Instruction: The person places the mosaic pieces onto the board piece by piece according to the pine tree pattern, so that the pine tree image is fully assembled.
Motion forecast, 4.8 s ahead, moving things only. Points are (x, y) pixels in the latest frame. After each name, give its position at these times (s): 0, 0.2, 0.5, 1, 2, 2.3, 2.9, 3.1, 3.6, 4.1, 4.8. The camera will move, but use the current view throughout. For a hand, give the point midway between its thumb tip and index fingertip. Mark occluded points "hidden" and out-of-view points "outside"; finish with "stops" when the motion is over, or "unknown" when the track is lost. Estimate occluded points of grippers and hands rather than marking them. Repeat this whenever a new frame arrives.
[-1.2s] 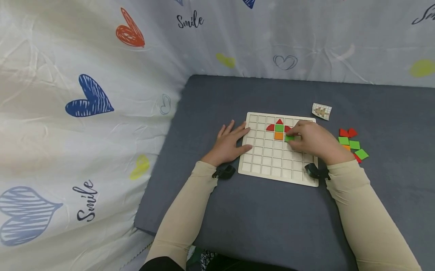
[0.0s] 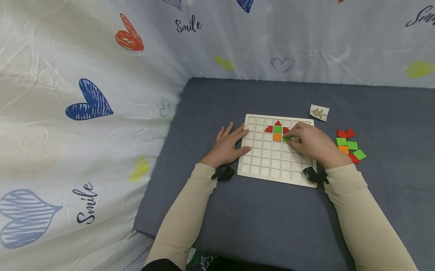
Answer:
green square tile: (333, 169) (333, 169) (333, 169) (333, 169) (335, 168) (335, 167) (332, 163) (329, 163) (316, 154) (294, 142) (268, 136)
right hand: (285, 142) (286, 142) (294, 145) (307, 151) (327, 169) (327, 168) (327, 164) (326, 164) (312, 154) (290, 144) (265, 138)

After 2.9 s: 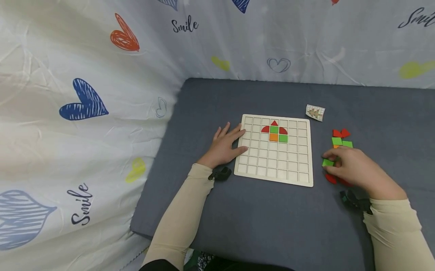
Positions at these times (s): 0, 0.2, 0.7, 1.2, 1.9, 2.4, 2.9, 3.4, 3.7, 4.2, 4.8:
green square tile: (328, 163) (325, 162) (312, 153) (290, 142) (264, 136) stops
right hand: (323, 163) (322, 163) (308, 154) (286, 144) (261, 138) (259, 137) (259, 137) (260, 137) (261, 137) (267, 138) (282, 144)

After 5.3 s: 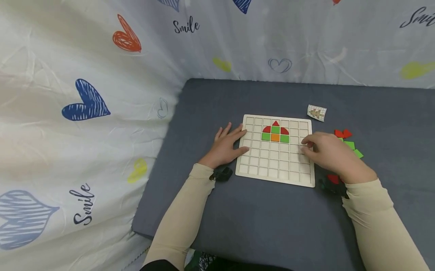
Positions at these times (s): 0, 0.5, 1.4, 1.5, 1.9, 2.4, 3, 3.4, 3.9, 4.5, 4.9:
red quarter-circle tile: (333, 178) (333, 178) (331, 170) (330, 169) (328, 164) (324, 166) (323, 160) (316, 149) (300, 140) (295, 138) (293, 138)
right hand: (301, 147) (317, 156) (325, 173) (323, 171) (319, 167) (323, 168) (322, 163) (313, 152) (298, 143) (291, 142) (290, 143)

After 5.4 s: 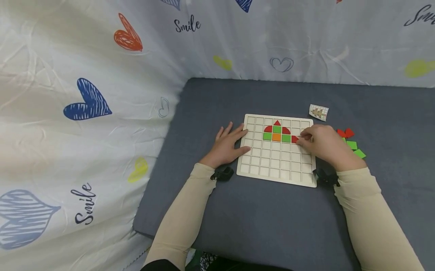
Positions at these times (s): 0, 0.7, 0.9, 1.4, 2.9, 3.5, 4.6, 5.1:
red quarter-circle tile: (341, 132) (341, 132) (340, 132) (335, 133) (288, 126) (262, 133) (258, 136) (259, 136)
right hand: (298, 140) (335, 133) (339, 134) (334, 134) (286, 127) (259, 134) (257, 137) (270, 134)

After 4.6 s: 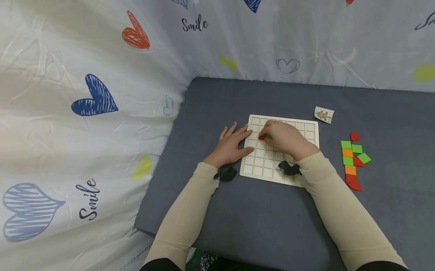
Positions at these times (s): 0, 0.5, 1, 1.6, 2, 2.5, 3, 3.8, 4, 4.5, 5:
green square tile: (346, 145) (346, 145) (346, 145) (346, 145) (346, 145) (346, 145) (347, 144) (339, 144) (332, 143) (308, 144) (287, 149)
right hand: (261, 138) (275, 136) (300, 136) (331, 136) (344, 139) (347, 143) (345, 145) (335, 144) (329, 143) (303, 146) (283, 149)

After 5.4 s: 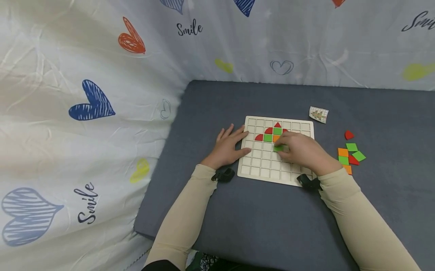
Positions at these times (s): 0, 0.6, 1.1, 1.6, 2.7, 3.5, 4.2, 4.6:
red quarter-circle tile: (349, 135) (349, 135) (349, 135) (349, 135) (349, 134) (342, 136) (336, 138) (325, 138)
right hand: (275, 151) (274, 150) (281, 150) (304, 141) (348, 135) (337, 138) (332, 141) (318, 142)

